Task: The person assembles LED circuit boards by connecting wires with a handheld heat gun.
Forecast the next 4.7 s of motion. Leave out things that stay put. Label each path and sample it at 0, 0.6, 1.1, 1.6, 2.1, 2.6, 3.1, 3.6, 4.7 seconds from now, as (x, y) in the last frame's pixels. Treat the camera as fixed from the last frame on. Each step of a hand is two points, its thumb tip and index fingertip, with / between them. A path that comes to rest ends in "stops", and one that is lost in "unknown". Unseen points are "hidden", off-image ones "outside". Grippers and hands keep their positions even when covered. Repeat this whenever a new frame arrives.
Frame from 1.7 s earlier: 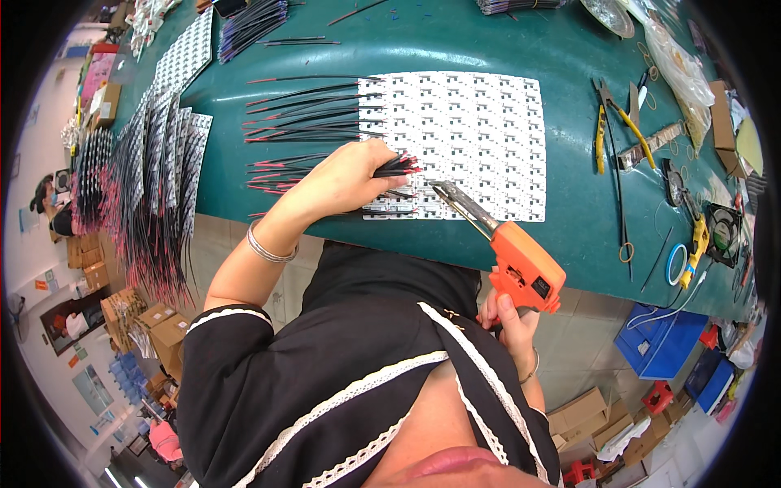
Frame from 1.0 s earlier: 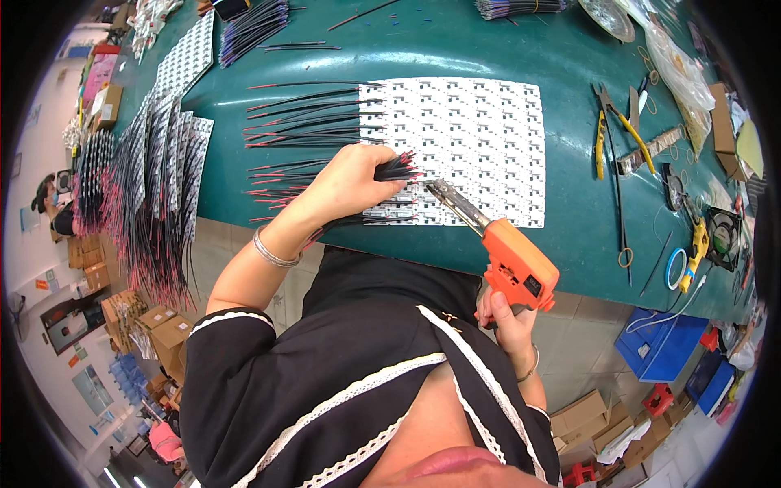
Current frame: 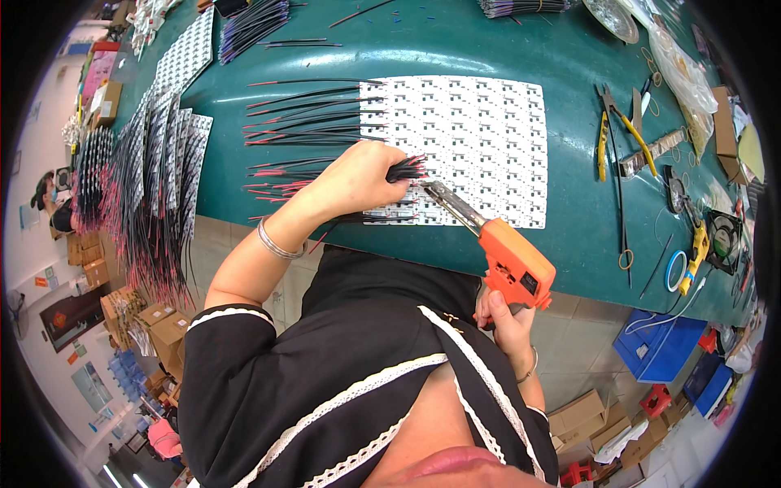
orange soldering gun: (509, 254) (526, 251) (520, 241) (520, 240) (509, 236) (515, 238) (511, 238) (510, 238) (531, 221)
bundle of red-tipped black wires: (388, 174) (389, 173) (382, 155) (379, 159) (384, 166) (388, 164) (393, 163) (394, 161) (368, 137)
left hand: (404, 181)/(394, 172) (405, 183)/(398, 171) (402, 163)/(393, 154) (401, 165)/(385, 161) (404, 169)/(382, 166) (406, 169)/(387, 163) (403, 170)/(395, 161) (401, 170)/(394, 161) (388, 143)/(384, 132)
right hand: (492, 293)/(488, 280) (507, 289)/(500, 265) (500, 282)/(496, 256) (499, 279)/(495, 254) (494, 273)/(489, 259) (497, 276)/(492, 258) (495, 278)/(490, 267) (495, 277)/(490, 267) (511, 260)/(505, 234)

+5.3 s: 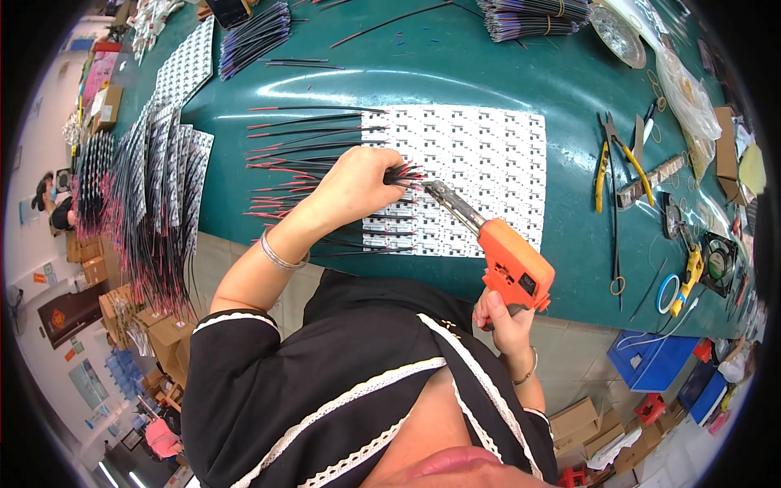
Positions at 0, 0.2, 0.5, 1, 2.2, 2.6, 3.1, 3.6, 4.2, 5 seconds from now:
orange soldering gun: (509, 255) (505, 253) (503, 253) (504, 255) (523, 237) (509, 238) (506, 237) (506, 241) (546, 231) (554, 232)
bundle of red-tipped black wires: (386, 176) (388, 177) (389, 177) (390, 176) (377, 157) (381, 165) (384, 165) (387, 166) (304, 133) (326, 15)
left hand: (396, 186)/(396, 172) (397, 188)/(396, 175) (398, 189)/(397, 175) (399, 187)/(396, 174) (398, 160)/(391, 154) (402, 170)/(390, 164) (402, 171)/(391, 166) (404, 171)/(398, 162) (333, 73)/(339, 84) outside
right hand: (489, 292)/(485, 272) (488, 289)/(484, 271) (487, 289)/(483, 274) (487, 292)/(483, 278) (503, 277)/(495, 260) (494, 274)/(488, 276) (492, 273)/(488, 283) (489, 278)/(484, 269) (525, 269)/(516, 246) (531, 269)/(526, 243)

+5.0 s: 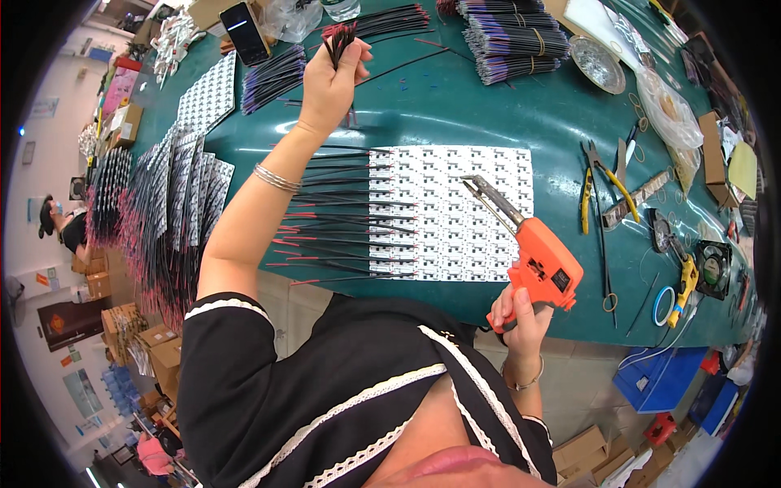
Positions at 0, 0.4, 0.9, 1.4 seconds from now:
orange soldering gun: (542, 254) (526, 250) (507, 244) (500, 243)
bundle of red-tipped black wires: (342, 63) (384, 160) (387, 184) (387, 187)
left hand: (359, 43)/(366, 46) (409, 166)/(408, 151) (405, 189)/(396, 183) (402, 192)/(394, 184)
right hand: (522, 288)/(518, 266) (508, 286)/(501, 267) (491, 280)/(484, 276) (487, 275)/(484, 294)

